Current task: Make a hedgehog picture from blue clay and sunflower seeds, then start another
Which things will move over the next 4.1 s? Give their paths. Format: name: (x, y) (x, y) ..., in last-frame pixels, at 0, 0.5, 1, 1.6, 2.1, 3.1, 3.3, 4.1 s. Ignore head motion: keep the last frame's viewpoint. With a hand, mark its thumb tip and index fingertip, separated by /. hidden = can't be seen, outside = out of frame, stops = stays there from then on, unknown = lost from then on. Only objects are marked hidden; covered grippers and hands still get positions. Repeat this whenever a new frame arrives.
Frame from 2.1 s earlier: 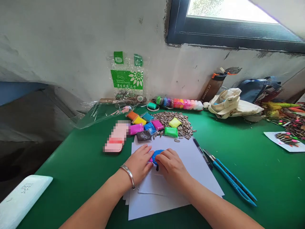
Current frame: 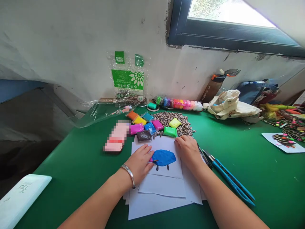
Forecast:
striped sunflower seed: hidden (169, 146) (155, 155) (155, 156) (157, 155) (154, 153) stops
left hand: (153, 163)/(156, 152) (152, 164)/(155, 153) (151, 163)/(156, 153) (152, 163)/(156, 152) (152, 163)/(155, 152) (150, 160)/(152, 160) stops
right hand: (178, 142)/(176, 143) (173, 144)/(169, 143) (157, 155)/(157, 159) (158, 156)/(157, 161) (160, 156)/(156, 158) (157, 153)/(152, 155) (157, 153)/(152, 156) (158, 153)/(155, 155)

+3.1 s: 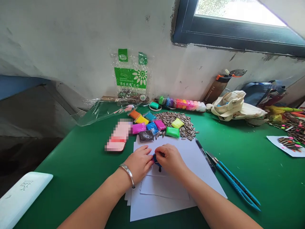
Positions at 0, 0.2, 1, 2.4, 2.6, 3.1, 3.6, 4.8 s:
left hand: (152, 160)/(155, 161) (152, 160)/(154, 162) (153, 160)/(154, 162) (153, 162)/(155, 161) (153, 162)/(154, 161) (153, 163)/(154, 161) (154, 162)/(156, 160) (153, 167)/(157, 163)
right hand: (159, 153)/(155, 156) (159, 153)/(154, 156) (161, 153)/(157, 155) (161, 157)/(157, 160) (160, 156)/(157, 160) (159, 156)/(157, 159) (161, 155)/(162, 161) (187, 138)/(183, 138)

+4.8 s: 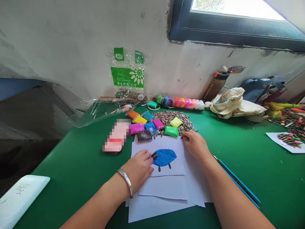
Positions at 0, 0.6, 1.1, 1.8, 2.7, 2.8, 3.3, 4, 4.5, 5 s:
green clay packet: (171, 131) (171, 131) (171, 131) (171, 131) (171, 131) (171, 131) (171, 131) (171, 131) (168, 130) (185, 124)
striped sunflower seed: hidden hidden (183, 134) (156, 158) (154, 159) (155, 159) stops
left hand: (151, 167)/(155, 163) (148, 160)/(150, 158) (149, 160)/(150, 162) (150, 161)/(152, 162) (152, 165)/(155, 165) (152, 165)/(155, 166) (152, 165)/(155, 166) (151, 167)/(155, 166) (151, 167)/(154, 165) (152, 165)/(156, 163)
right hand: (185, 137)/(182, 137) (185, 138)/(183, 140) (185, 136)/(181, 136) (160, 160)/(156, 162) (158, 159)/(156, 162) (159, 158)/(158, 158) (161, 159)/(162, 164) (174, 141)/(172, 143) (169, 134)/(168, 129) (184, 127)/(185, 119)

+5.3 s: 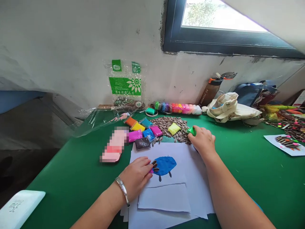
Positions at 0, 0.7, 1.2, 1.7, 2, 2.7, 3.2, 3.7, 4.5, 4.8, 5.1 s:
striped sunflower seed: hidden hidden (166, 135) (161, 155) (159, 158) (157, 160) stops
right hand: (191, 133)/(193, 128) (175, 139)/(171, 138) (170, 140)/(165, 135) (164, 155)/(159, 157) (163, 158)/(158, 159) (161, 159)/(157, 160) (159, 159)/(156, 162) (162, 160)/(160, 159) (172, 147)/(169, 147) (176, 147)/(173, 147) (177, 142)/(175, 143)

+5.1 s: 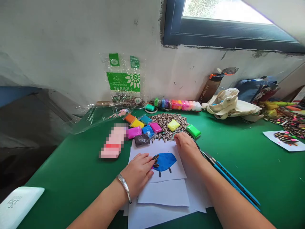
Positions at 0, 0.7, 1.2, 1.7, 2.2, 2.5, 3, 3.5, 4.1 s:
striped sunflower seed: (175, 138) (158, 156) stops
right hand: (176, 139)/(174, 140) (162, 157)/(158, 160) (162, 158)/(157, 160) (160, 159)/(162, 164) (163, 156)/(166, 160) (162, 157)/(164, 161) (174, 142)/(170, 143) (175, 139)/(172, 140) (176, 141)/(172, 140)

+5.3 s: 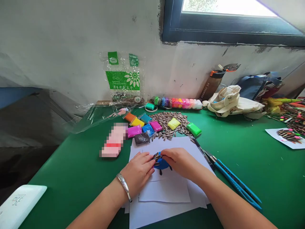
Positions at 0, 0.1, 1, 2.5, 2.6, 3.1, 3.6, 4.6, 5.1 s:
left hand: (153, 168)/(158, 163) (153, 168)/(158, 163) (154, 163)/(157, 159) (154, 163)/(157, 158) (154, 163)/(157, 158) (154, 163)/(158, 159) (154, 162)/(158, 158) (153, 161)/(158, 160) (155, 164)/(158, 159)
right hand: (165, 157)/(162, 161) (164, 156)/(161, 160) (164, 157)/(164, 160) (164, 155)/(165, 159) (165, 153)/(165, 157) (163, 158)/(163, 162) (163, 154)/(159, 156) (170, 136)/(167, 137) (169, 136)/(169, 138)

